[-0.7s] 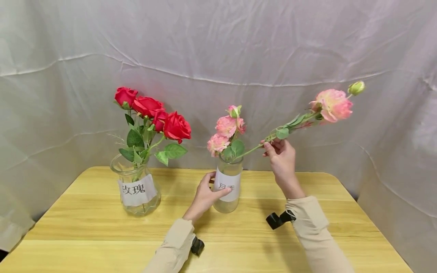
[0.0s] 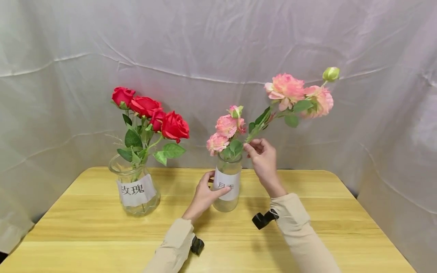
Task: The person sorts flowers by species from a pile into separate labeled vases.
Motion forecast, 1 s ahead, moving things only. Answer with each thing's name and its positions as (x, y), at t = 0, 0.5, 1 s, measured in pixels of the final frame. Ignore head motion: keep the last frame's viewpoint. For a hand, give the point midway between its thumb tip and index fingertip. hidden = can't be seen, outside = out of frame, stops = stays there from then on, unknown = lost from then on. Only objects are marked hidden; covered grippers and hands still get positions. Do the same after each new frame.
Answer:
pink flower stem with green bud: (285, 106) (268, 106) (265, 107)
right hand: (247, 145) (240, 149) (239, 148)

